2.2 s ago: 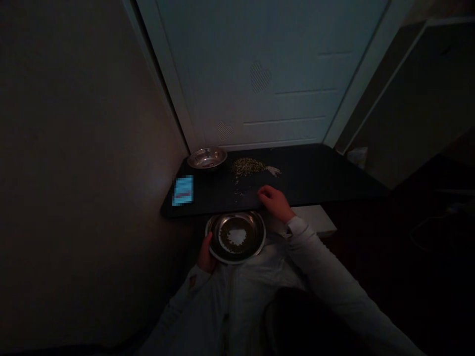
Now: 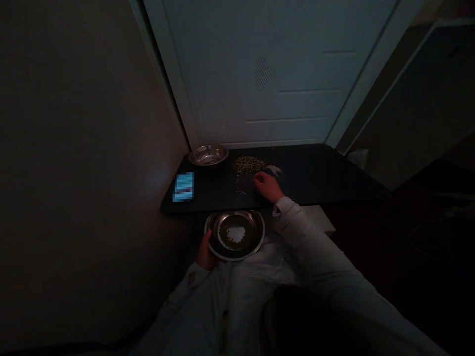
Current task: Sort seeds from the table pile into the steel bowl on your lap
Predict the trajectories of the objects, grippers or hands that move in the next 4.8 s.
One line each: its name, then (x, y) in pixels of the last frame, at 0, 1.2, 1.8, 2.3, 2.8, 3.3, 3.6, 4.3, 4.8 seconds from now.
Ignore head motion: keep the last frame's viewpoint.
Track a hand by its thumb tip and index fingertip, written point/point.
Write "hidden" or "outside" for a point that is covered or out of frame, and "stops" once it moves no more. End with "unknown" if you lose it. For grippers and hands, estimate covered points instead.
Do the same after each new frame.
translucent plastic scraper card: (249, 184) (247, 191) (236, 190) (227, 200) (265, 181) (238, 192) (255, 185) (285, 169) (279, 177)
left hand: (212, 229)/(219, 225) (210, 232)/(215, 226) stops
right hand: (255, 180)/(253, 179) (252, 190)/(249, 187) (240, 188)/(237, 185) (232, 199)/(228, 196) (273, 183)/(273, 181) (242, 191)/(243, 189) (260, 184)/(260, 183) (291, 164)/(291, 162) (284, 179)/(283, 178)

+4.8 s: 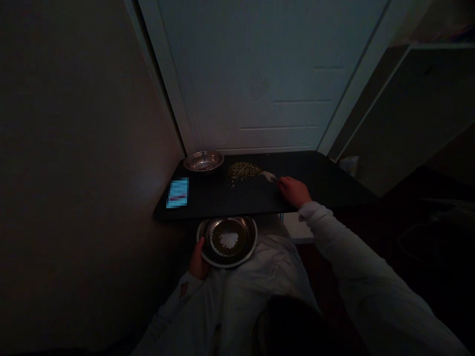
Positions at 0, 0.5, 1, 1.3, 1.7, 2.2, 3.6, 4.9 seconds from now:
translucent plastic scraper card: (273, 184) (274, 173) (240, 176) (229, 174) (228, 180) (235, 188) (293, 176) (304, 176)
left hand: (202, 238)/(206, 232) (206, 239)/(211, 235) (206, 237)/(214, 233) (206, 239)/(213, 235) (206, 238)/(213, 234) (206, 237)/(214, 234) (208, 239)/(212, 232) (209, 237)/(217, 234)
right hand: (279, 186)/(277, 185) (280, 171)/(278, 169) (245, 174)/(243, 173) (235, 174)/(234, 173) (234, 178)/(232, 178) (242, 188)/(239, 187) (304, 181)/(303, 180) (307, 184)/(308, 182)

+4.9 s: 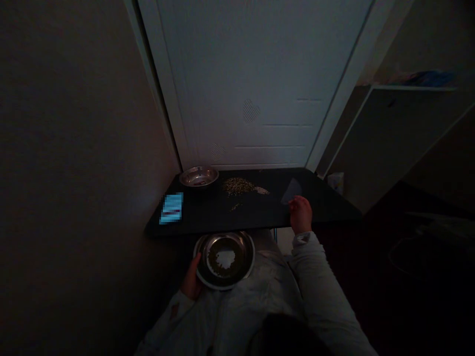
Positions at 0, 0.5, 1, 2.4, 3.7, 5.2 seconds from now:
translucent plastic scraper card: (292, 193) (267, 206) (265, 206) (241, 211) (233, 208) (244, 212)
right hand: (295, 200)/(296, 198) (275, 204)/(272, 206) (274, 205)/(271, 207) (248, 208)/(244, 209) (240, 206)/(237, 207) (254, 212)/(250, 214)

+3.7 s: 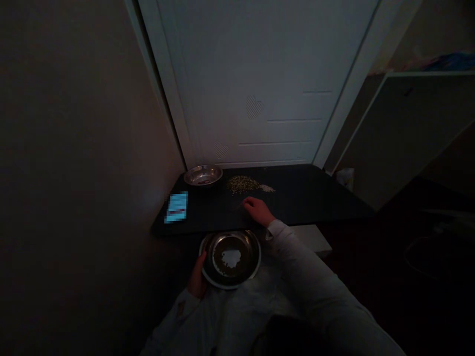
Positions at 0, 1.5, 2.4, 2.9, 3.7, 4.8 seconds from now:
translucent plastic scraper card: (238, 207) (249, 211) (245, 220) (241, 218) (234, 213) (255, 197)
right hand: (245, 205)/(242, 206) (259, 211)/(255, 212) (256, 221)/(251, 223) (251, 219)/(247, 220) (242, 212)/(238, 214) (260, 193)/(258, 195)

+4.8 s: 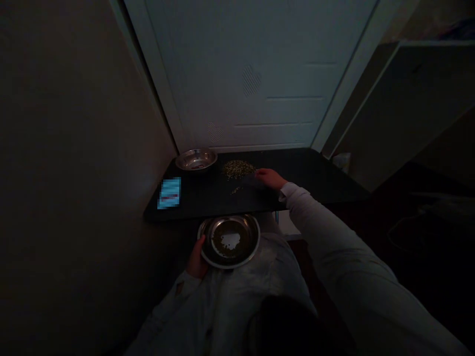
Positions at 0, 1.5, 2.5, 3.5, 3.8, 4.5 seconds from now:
translucent plastic scraper card: (250, 181) (251, 194) (246, 198) (239, 200) (248, 197) (246, 195)
right hand: (256, 176)/(253, 179) (261, 193)/(259, 195) (256, 198)/(252, 200) (250, 202)/(246, 204) (260, 196)/(255, 198) (256, 193)/(251, 195)

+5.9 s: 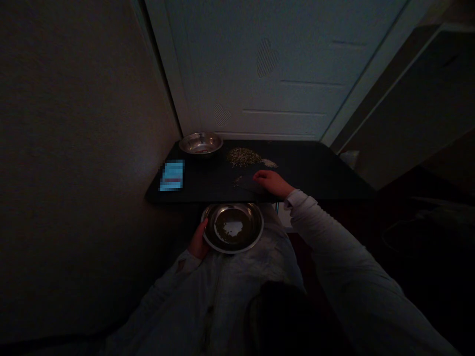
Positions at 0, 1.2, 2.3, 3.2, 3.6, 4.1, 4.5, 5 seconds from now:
translucent plastic scraper card: (247, 182) (244, 182) (243, 182) (232, 189) (231, 189) (250, 177) (245, 185) (254, 180)
right hand: (257, 180)/(252, 181) (255, 179)/(250, 181) (253, 181)/(248, 181) (241, 188)/(236, 187) (239, 189)/(235, 189) (258, 175)/(253, 175) (253, 185)/(249, 185) (262, 179)/(260, 179)

